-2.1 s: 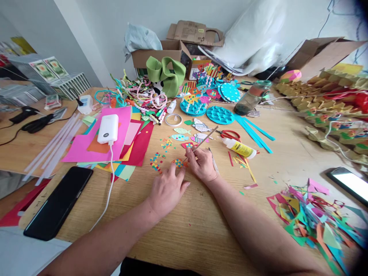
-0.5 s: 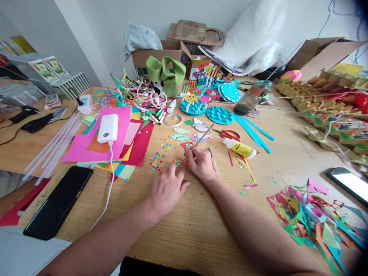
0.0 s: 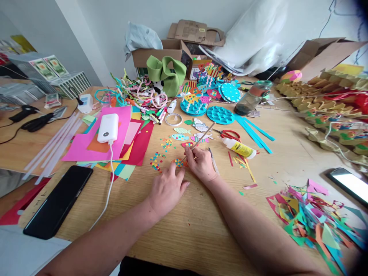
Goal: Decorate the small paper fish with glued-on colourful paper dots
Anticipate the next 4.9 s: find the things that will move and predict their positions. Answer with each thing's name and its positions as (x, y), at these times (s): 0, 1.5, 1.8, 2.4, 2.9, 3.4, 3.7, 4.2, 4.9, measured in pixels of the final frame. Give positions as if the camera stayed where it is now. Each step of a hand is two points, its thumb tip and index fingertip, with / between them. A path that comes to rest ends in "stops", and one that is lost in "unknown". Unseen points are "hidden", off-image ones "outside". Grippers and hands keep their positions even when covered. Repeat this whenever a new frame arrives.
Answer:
thin wooden stick: (199, 142) (201, 143) (200, 142) (226, 150) (197, 177) (193, 183) (193, 181) (201, 184) (211, 179)
left hand: (186, 182)/(183, 169) (186, 182)/(183, 169) (185, 181)/(183, 168) (177, 172)/(179, 167) (167, 166)/(175, 162) (168, 165)/(175, 159) (168, 165)/(175, 159) (174, 159)/(172, 150) (182, 166)/(179, 155)
right hand: (185, 147)/(187, 158) (187, 147)/(189, 160) (188, 146)/(190, 159) (205, 139)/(196, 139) (188, 158)/(183, 157) (185, 163)/(182, 163) (187, 161)/(182, 162) (190, 161)/(187, 161) (185, 166)/(188, 161)

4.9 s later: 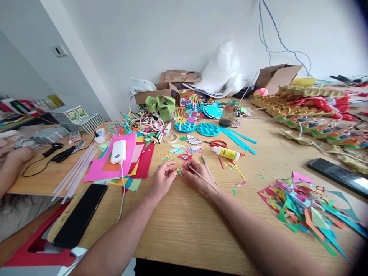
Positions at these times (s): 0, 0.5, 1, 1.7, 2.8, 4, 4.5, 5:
thin wooden stick: (203, 179) (201, 178) (202, 178) (201, 178) (203, 175) (204, 178) (203, 177) (179, 188)
orange paper fish with coloured dots: (178, 171) (178, 176) (179, 176) (180, 178) (178, 173) (180, 178) (178, 174) (167, 160)
left hand: (179, 172)/(177, 164) (183, 177)/(181, 167) (180, 177)/(180, 166) (179, 177)/(177, 179) (180, 174)/(176, 177) (182, 176)/(178, 180) (181, 174)/(178, 177) (168, 162)/(165, 165)
right hand: (180, 171)/(183, 167) (179, 173)/(182, 169) (180, 171)/(183, 168) (180, 174)/(182, 170) (181, 170)/(184, 169) (180, 170)/(184, 169) (181, 169)/(184, 168) (189, 172)/(181, 172)

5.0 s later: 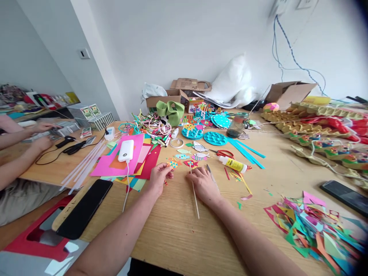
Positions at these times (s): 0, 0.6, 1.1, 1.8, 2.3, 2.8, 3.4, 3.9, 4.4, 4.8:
orange paper fish with coloured dots: (173, 164) (183, 173) (183, 177) (180, 173) (183, 174) (183, 175) (182, 178) stops
red-handled scissors: (221, 153) (221, 153) (221, 153) (221, 153) (221, 152) (230, 135) (195, 182) stops
left hand: (174, 166)/(171, 169) (183, 175)/(182, 177) (184, 176)/(183, 177) (182, 173)/(179, 173) (184, 175)/(182, 177) stops
right hand: (193, 178)/(186, 178) (187, 174)/(188, 179) (186, 174)/(187, 182) (237, 148)/(232, 150) (220, 156)/(224, 154) (226, 133)/(230, 133) (195, 183)/(195, 179) (195, 185)/(195, 182) stops

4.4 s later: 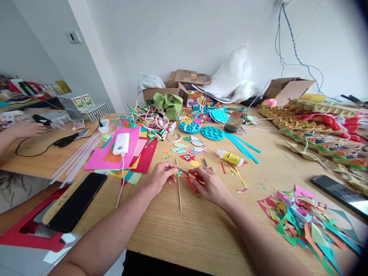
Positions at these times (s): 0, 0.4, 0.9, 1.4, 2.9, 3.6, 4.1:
orange paper fish with coloured dots: (179, 172) (179, 173) (181, 172) (185, 175) (172, 162) stops
red-handled scissors: (191, 176) (192, 177) (197, 172) (199, 175) (190, 179) stops
right hand: (191, 178)/(191, 176) (191, 178)/(191, 177) (191, 174)/(196, 170) (190, 176)/(197, 172) (188, 179)/(192, 179) stops

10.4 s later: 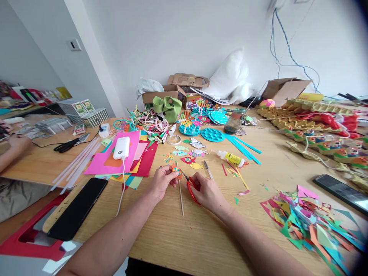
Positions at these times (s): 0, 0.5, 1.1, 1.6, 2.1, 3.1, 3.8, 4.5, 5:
orange paper fish with coloured dots: (175, 169) (175, 169) (177, 171) (177, 172) (183, 183) (188, 183) (180, 169) (187, 180) (186, 175)
red-handled scissors: (190, 182) (190, 183) (190, 182) (190, 183) (197, 180) (201, 175) (212, 193) (211, 211) (211, 211)
left hand: (182, 173)/(179, 173) (181, 172)/(177, 173) (182, 173)/(178, 175) (182, 173)/(178, 175) (186, 184)/(184, 186) (190, 184)/(187, 189) (178, 171)/(176, 174) (186, 179)/(184, 181) (184, 175)/(182, 181)
right hand: (189, 184)/(194, 186) (188, 184)/(193, 187) (187, 184)/(193, 187) (189, 183)/(194, 187) (187, 182)/(194, 178) (192, 175)/(200, 173) (210, 194)/(213, 192) (188, 174)/(193, 181) (190, 172)/(192, 179)

